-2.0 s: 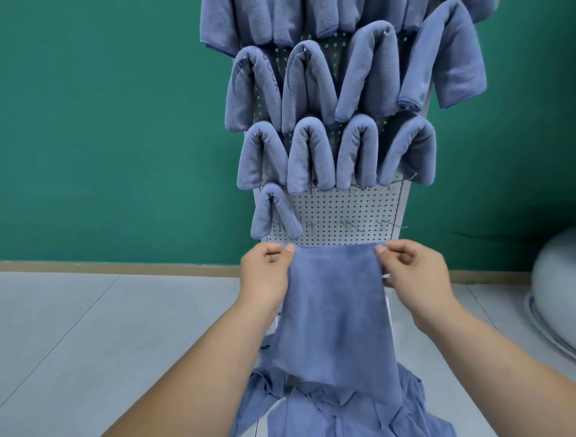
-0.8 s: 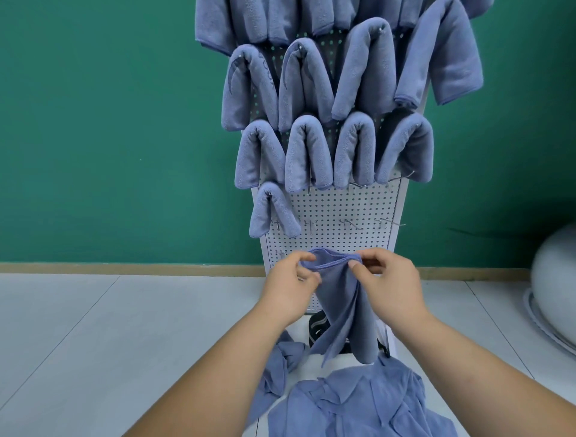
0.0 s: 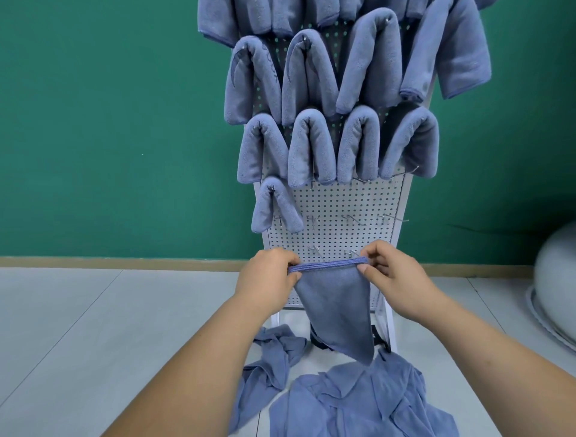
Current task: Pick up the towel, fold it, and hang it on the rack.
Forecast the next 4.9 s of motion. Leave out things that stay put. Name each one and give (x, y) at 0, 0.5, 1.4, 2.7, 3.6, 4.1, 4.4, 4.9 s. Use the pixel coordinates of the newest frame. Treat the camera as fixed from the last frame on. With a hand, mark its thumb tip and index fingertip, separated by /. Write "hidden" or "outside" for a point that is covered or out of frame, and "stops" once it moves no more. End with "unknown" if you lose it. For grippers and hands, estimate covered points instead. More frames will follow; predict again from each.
blue towel: (337, 306) (335, 337) (302, 264) (335, 278) (338, 270) (336, 254) (331, 255) (321, 212)
left hand: (297, 271)/(300, 263) (329, 268)/(325, 269) (241, 220)/(246, 229) (280, 273)/(284, 252) (275, 250)/(264, 257) (322, 265)/(315, 252) (322, 263)/(323, 245) (296, 232)/(310, 206)
right hand: (362, 268)/(362, 264) (336, 264)/(336, 258) (367, 283)/(371, 286) (384, 283)/(380, 258) (391, 264)/(401, 271) (343, 272)/(352, 259) (340, 252)/(345, 238) (338, 222)/(329, 208)

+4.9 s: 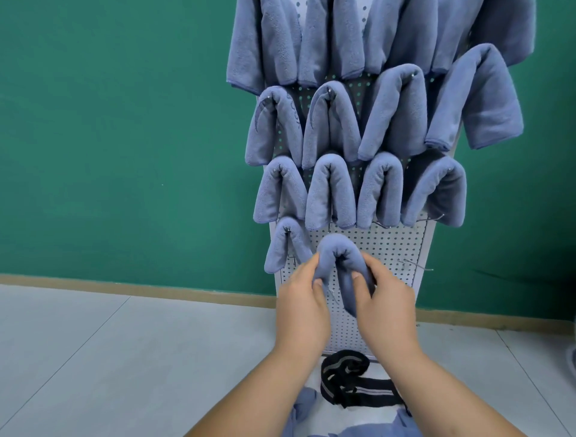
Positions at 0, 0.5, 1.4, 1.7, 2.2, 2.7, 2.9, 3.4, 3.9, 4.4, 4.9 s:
blue towel: (340, 261) (333, 237) (332, 248) stops
blue towel: (303, 407) (303, 407) (303, 407) (303, 407) (303, 407) (279, 394) (290, 407) (334, 426) outside (399, 416) (385, 406)
left hand: (313, 281)/(328, 254) (307, 253)/(322, 239) (307, 321)/(301, 306) (272, 385)/(278, 360) outside/(288, 425) (284, 423)/(291, 423) (282, 413)/(291, 404) (316, 366)/(317, 345) (356, 348)/(349, 343) (372, 345)/(365, 344) (384, 344)/(378, 339)
right hand: (358, 273)/(349, 258) (351, 244)/(343, 226) (337, 338)/(343, 308) outside/(327, 401) outside/(314, 425) outside/(333, 419) (326, 431)/(324, 404) (329, 366)/(317, 340) (395, 362)/(408, 353) (411, 334)/(414, 340) (380, 353)/(386, 351)

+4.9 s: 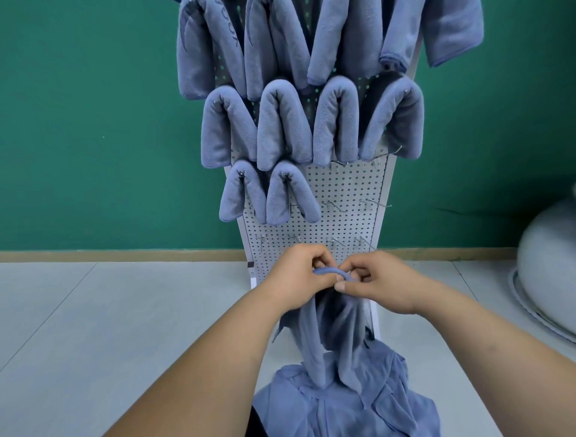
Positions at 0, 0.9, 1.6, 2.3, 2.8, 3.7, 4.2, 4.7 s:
blue towel: (331, 329) (331, 299) (317, 320) (330, 329) (320, 296) (310, 330) (323, 318) (317, 318)
left hand: (340, 277)/(333, 273) (260, 256)/(254, 271) (318, 261)/(319, 262) (320, 267)/(322, 269) (271, 251)/(273, 254) (316, 253)/(323, 249) (318, 267)/(321, 256) (259, 237)/(261, 239)
right hand: (335, 285)/(342, 283) (391, 243)/(399, 252) (332, 261)/(337, 265) (332, 265)/(336, 269) (368, 254)/(371, 254) (327, 264)/(341, 264) (328, 276)/(336, 275) (371, 271)/(382, 271)

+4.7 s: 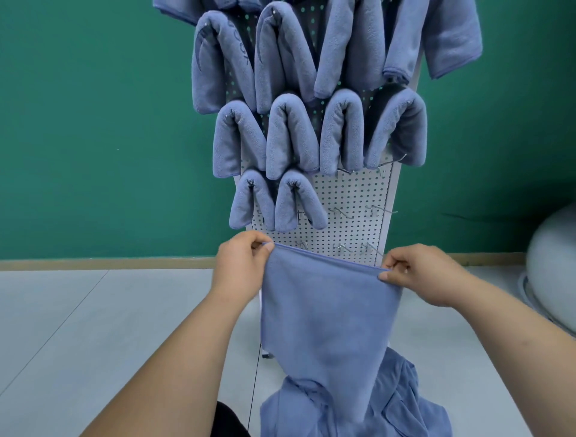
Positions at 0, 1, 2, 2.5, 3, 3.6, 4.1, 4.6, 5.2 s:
blue towel: (328, 320) (321, 290) (339, 308) (338, 298) (342, 313) (356, 311) (348, 304) (358, 302) (334, 337)
left hand: (268, 244)/(270, 245) (238, 243)/(241, 244) (257, 234)/(258, 238) (330, 253)/(327, 250) (325, 260)/(342, 254) (322, 276)/(321, 252) (310, 263)/(307, 258) (307, 277)/(302, 262) (336, 269)/(335, 270)
right hand: (379, 276)/(389, 276) (405, 255)/(412, 250) (405, 223)/(403, 230) (340, 251)/(337, 249) (335, 263)/(341, 252) (367, 254)/(361, 251) (389, 259)/(386, 261) (381, 255)/(377, 251) (343, 272)/(345, 259)

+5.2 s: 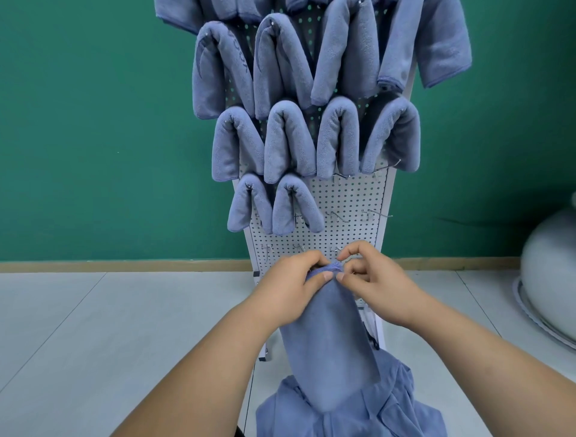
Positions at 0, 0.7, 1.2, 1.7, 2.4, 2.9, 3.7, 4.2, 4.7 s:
blue towel: (329, 338) (315, 283) (336, 263) (336, 275) (337, 262) (339, 265) (335, 249) (348, 178) (353, 180)
left hand: (331, 271)/(330, 272) (249, 234)/(254, 234) (245, 225)/(249, 230) (258, 255)/(260, 241) (270, 246)/(268, 256) (273, 249)/(260, 264) (326, 255)/(328, 243) (335, 204)/(336, 176) (324, 204)/(335, 180)
right hand: (338, 274)/(340, 262) (381, 287)/(396, 293) (412, 215)/(409, 222) (397, 249)/(391, 241) (395, 250)/(397, 257) (393, 248)/(405, 255) (347, 242)/(343, 232) (361, 185)/(357, 176) (374, 187)/(369, 177)

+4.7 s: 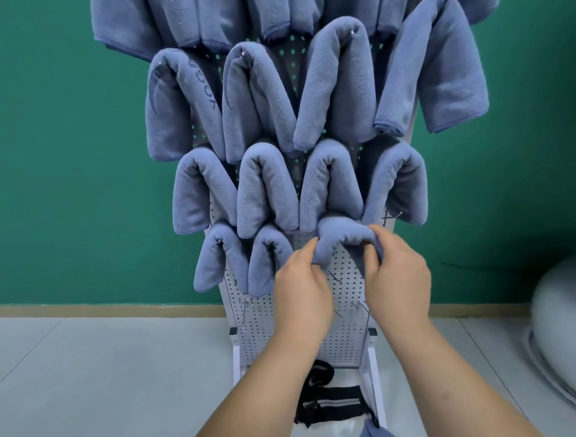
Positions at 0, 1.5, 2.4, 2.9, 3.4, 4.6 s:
blue towel: (347, 239) (331, 262) stops
left hand: (311, 266)/(324, 236) outside outside outside (322, 388)/(323, 391) (329, 365)/(325, 379)
right hand: (372, 245)/(365, 233) outside outside outside (390, 394)/(395, 418) (373, 381)/(361, 352)

